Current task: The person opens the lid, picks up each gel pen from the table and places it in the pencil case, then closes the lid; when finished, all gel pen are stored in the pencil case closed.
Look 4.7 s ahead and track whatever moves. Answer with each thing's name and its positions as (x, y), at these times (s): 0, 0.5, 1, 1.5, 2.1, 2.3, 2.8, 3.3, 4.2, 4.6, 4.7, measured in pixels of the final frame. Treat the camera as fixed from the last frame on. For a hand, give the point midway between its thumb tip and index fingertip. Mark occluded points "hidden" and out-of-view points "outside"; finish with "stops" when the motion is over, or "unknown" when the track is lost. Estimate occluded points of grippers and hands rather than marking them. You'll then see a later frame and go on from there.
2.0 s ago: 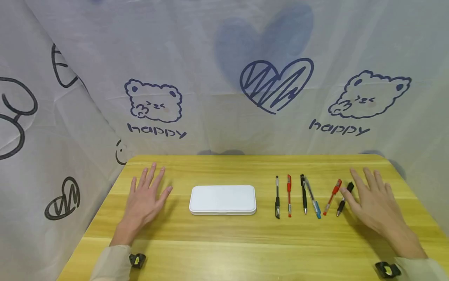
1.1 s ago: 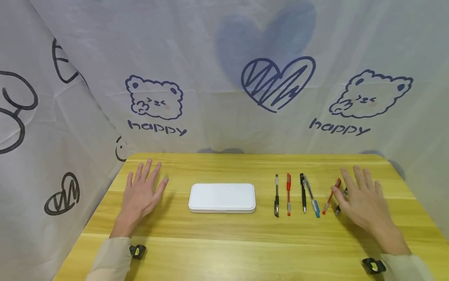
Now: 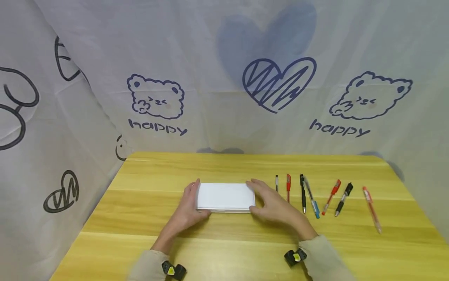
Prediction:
right hand: (246, 191) (244, 195) (242, 195) (241, 195) (248, 188) (248, 185) (249, 185) (249, 185) (317, 172) (353, 177) (356, 180)

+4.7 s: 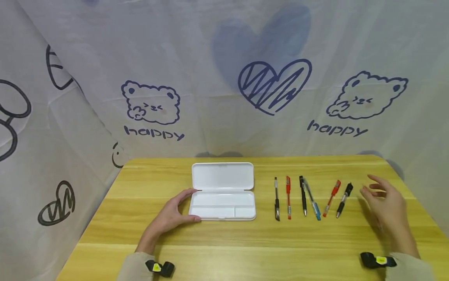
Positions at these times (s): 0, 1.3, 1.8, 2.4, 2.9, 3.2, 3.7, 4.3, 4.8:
clear gel pen with pink-red cap: hidden (350, 186) (318, 184) (283, 186) (254, 185) (239, 186) (221, 194) (216, 202) (216, 203)
right hand: (355, 180) (339, 178) (310, 179) (277, 184) (250, 183) (237, 184) (220, 193) (214, 197) (217, 195)

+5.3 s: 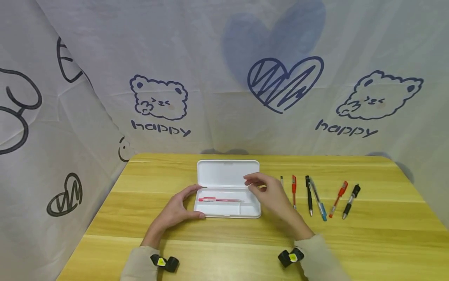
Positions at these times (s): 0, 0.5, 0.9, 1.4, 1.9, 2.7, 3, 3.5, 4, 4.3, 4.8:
black and clear retractable gel pen: (351, 201) (351, 201) (351, 201) (351, 202) (354, 203) (353, 193) (330, 187) (294, 184) (257, 181) (237, 183) (221, 193)
right hand: (244, 180) (287, 173) (324, 171) (346, 185) (348, 192) (342, 187) (323, 184) (288, 179) (257, 178) (240, 181) (225, 190)

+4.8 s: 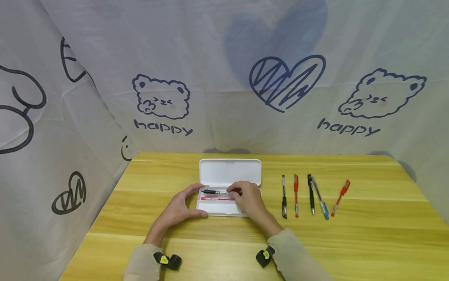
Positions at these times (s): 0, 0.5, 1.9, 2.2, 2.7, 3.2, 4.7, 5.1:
red capped gel pen: (340, 197) (340, 197) (340, 197) (340, 197) (340, 198) (338, 193) (277, 178) (251, 180)
right hand: (227, 189) (228, 191) (304, 173) (325, 178) (330, 190) (330, 191) (277, 178) (253, 179)

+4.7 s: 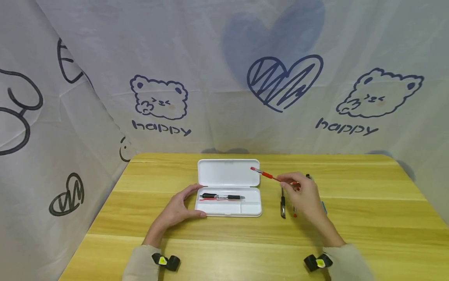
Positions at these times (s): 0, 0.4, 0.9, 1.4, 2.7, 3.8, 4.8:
red capped gel pen: (274, 178) (249, 180) (231, 188) (226, 192) stops
clear gel pen with blue cap: (318, 198) (318, 198) (318, 198) (318, 198) hidden (323, 187) (282, 180)
right hand: (275, 178) (252, 179) (235, 186) (231, 188) (293, 175) (316, 183) (278, 179)

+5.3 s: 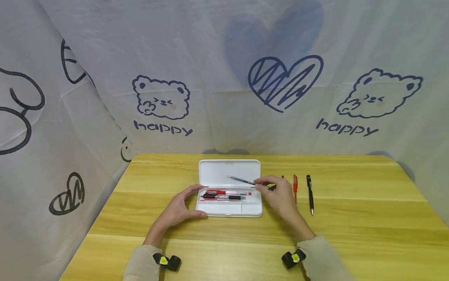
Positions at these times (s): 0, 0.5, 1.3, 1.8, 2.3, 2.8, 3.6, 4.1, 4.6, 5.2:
clear gel pen with blue cap: (252, 183) (232, 190) stops
solid black gel pen: (311, 195) (311, 195) (311, 195) (311, 195) (311, 195) (311, 193) (312, 191) (315, 187) (304, 176) (281, 175)
right hand: (253, 181) (237, 187) (236, 189) (246, 183) (270, 174) (293, 172) (306, 189) (309, 186) (300, 178) (278, 175)

